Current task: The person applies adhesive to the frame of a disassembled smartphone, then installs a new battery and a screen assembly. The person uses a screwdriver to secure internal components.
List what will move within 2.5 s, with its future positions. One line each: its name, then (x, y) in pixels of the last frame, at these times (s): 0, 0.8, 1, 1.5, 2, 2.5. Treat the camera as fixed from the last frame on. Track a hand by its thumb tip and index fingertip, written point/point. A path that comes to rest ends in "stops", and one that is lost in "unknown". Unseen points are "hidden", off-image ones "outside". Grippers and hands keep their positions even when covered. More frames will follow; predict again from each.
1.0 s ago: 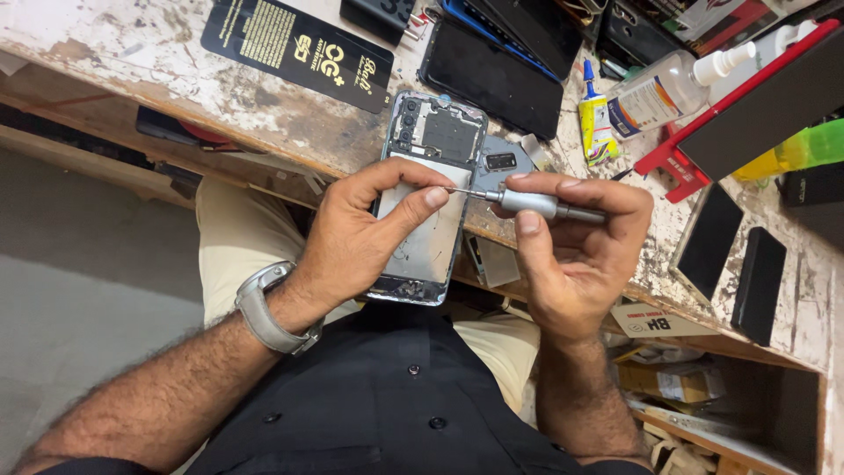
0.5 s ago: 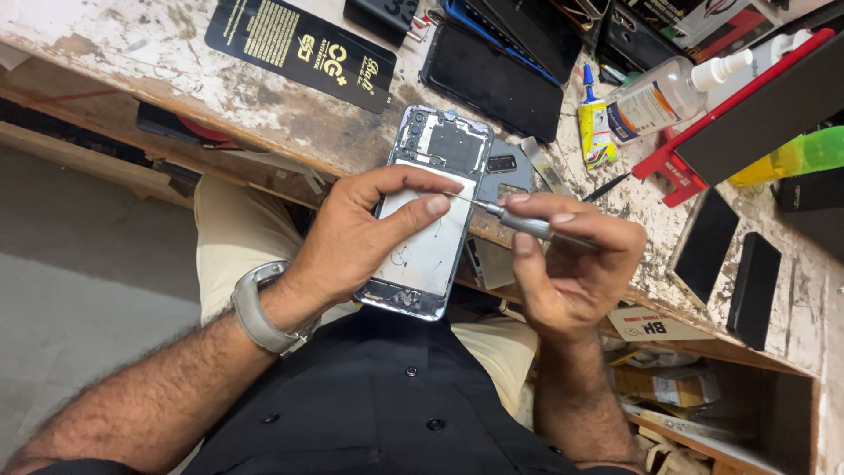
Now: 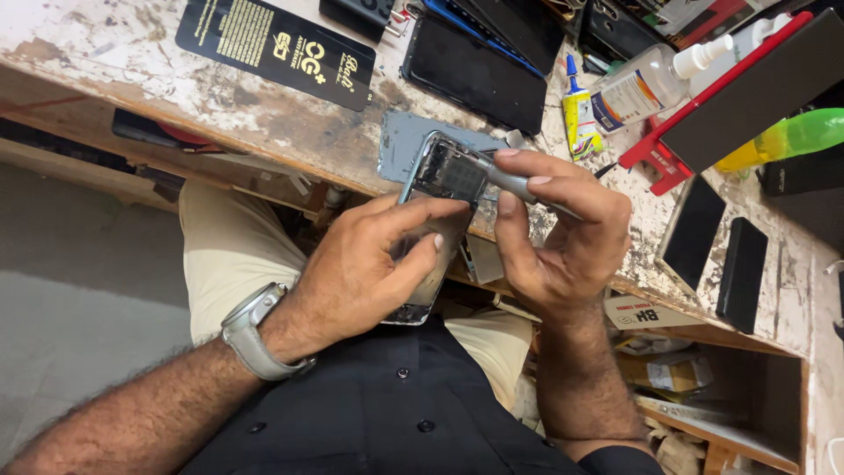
silver precision screwdriver: (517, 186) (508, 184) (504, 184) (506, 176) (500, 162) hidden
right hand: (503, 194)/(547, 183) (497, 192)/(535, 184) (492, 189)/(523, 180) (503, 188)/(528, 164) (496, 175)/(520, 144) (488, 172)/(493, 141)

